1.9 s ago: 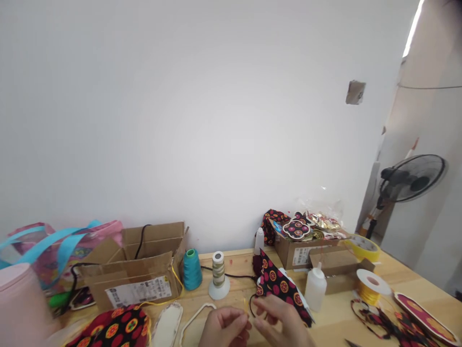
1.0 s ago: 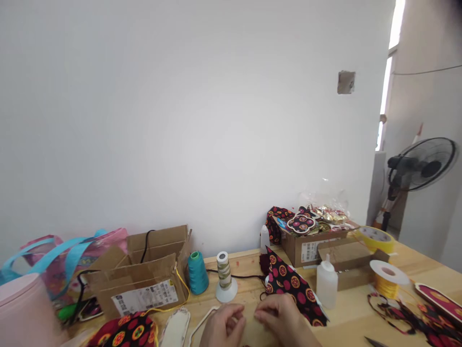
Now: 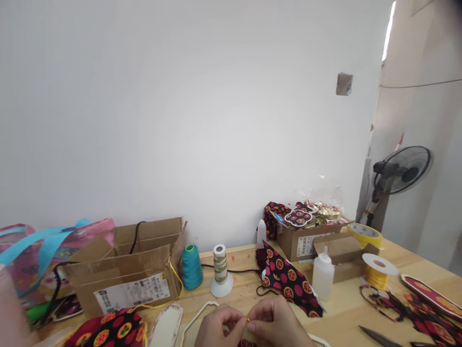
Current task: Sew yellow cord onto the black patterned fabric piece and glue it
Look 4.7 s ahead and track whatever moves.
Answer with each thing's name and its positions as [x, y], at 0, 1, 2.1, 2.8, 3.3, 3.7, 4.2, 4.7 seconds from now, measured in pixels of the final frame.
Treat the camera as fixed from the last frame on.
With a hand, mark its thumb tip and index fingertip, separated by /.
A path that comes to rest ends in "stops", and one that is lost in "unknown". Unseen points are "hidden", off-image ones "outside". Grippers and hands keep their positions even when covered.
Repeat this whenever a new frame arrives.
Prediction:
white glue bottle with yellow label: [323, 276] [323, 276] [323, 276] [323, 276] [322, 276] [319, 273] [260, 314] [241, 302]
left hand: [244, 317]/[247, 325] [248, 321]/[247, 317] [226, 322]/[226, 327] [231, 324]/[233, 329] [233, 317]/[233, 313] [229, 306]/[228, 312] [246, 321]/[248, 326] [224, 294]/[227, 289]
right hand: [244, 326]/[247, 325] [245, 326]/[247, 317] [251, 341]/[248, 327] [342, 242]/[357, 238] [315, 260]/[329, 253] [309, 266]/[316, 258] [257, 330]/[253, 291] [242, 323]/[241, 294]

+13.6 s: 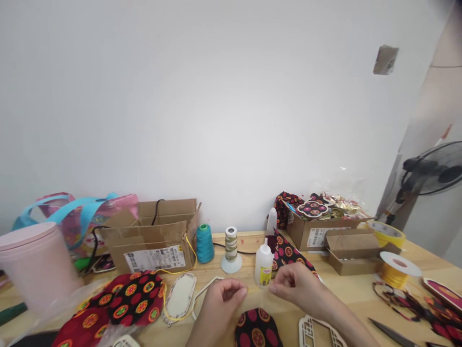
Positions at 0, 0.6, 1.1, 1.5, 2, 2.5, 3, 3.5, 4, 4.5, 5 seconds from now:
short yellow cord piece: hidden [254, 291] [254, 303] [255, 306] [254, 304] [252, 301] [252, 296] [252, 290] [252, 293] stops
left hand: [250, 288]/[249, 292] [247, 288]/[253, 290] [252, 307]/[258, 308] [253, 307]/[260, 313] [255, 315]/[254, 319] [250, 316]/[251, 311] [245, 311]/[251, 311] [254, 291]/[258, 291] [255, 295]/[259, 294] [249, 288]/[250, 296] [250, 287]/[251, 295]
right hand: [268, 285]/[274, 294] [260, 292]/[257, 302] [258, 297]/[255, 306] [258, 300]/[254, 308] [254, 305]/[251, 317] [249, 307]/[250, 319] [252, 305]/[250, 317] [254, 284]/[261, 307] [254, 287]/[260, 311] [253, 286]/[255, 315] [249, 287]/[256, 312]

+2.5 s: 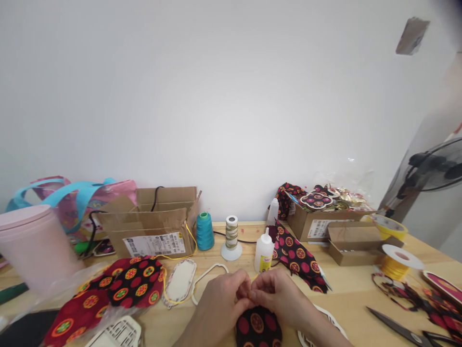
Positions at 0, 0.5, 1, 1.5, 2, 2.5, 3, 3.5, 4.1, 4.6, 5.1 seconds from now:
short yellow cord piece: [252, 287] [252, 283] [252, 278] [252, 280] [251, 281] [251, 282] [250, 281] [250, 283] [249, 286] [254, 293] [256, 291]
left hand: [249, 301]/[250, 297] [244, 296]/[250, 297] [254, 278]/[258, 278] [255, 282]/[260, 281] [249, 276]/[251, 283] [250, 275]/[251, 282] [251, 275]/[256, 275] [252, 275]/[251, 285] [252, 275]/[251, 288] [254, 287]/[254, 295] [255, 287]/[254, 297]
right hand: [249, 292]/[249, 303] [251, 291]/[249, 302] [254, 271]/[261, 294] [255, 275]/[260, 298] [254, 273]/[255, 301] [250, 275]/[255, 298] [250, 276]/[258, 300] [249, 278]/[252, 298] [248, 279]/[253, 298] [261, 293]/[262, 311] [264, 289]/[261, 301]

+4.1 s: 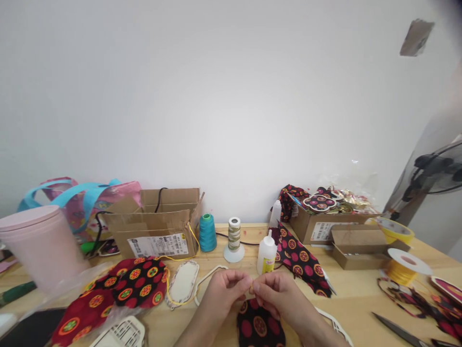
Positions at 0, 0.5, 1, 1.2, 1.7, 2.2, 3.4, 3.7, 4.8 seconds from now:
left hand: [255, 277]/[254, 291] [257, 290]/[257, 297] [258, 290]/[257, 300] [257, 286]/[257, 296] [263, 281]/[257, 294] [257, 290]/[257, 304] [252, 290]/[256, 304] [251, 290]/[254, 303] [243, 316]/[253, 310]
right hand: [251, 282]/[256, 301] [264, 296]/[265, 314] [267, 292]/[264, 304] [268, 292]/[264, 304] [265, 281]/[259, 290] [267, 289]/[262, 298] [265, 302]/[260, 312] [264, 305]/[267, 316] [266, 294]/[258, 302]

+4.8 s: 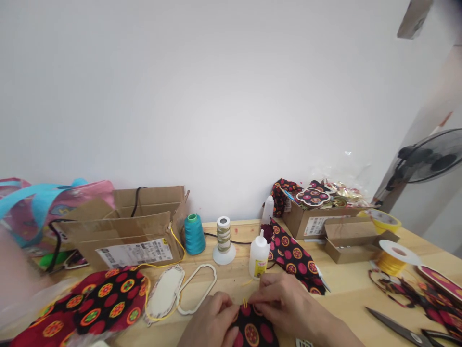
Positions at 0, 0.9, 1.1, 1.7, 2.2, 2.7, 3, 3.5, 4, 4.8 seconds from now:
left hand: [233, 327]/[243, 318] [248, 344]/[246, 309] unknown
right hand: [257, 301]/[249, 309] [256, 305]/[252, 317] [255, 305]/[247, 314] [252, 311]/[246, 320] [253, 322]/[258, 323] [257, 328]/[267, 338] [258, 320]/[254, 329] [255, 320]/[250, 329] [256, 322]/[258, 332] [257, 320]/[256, 326]

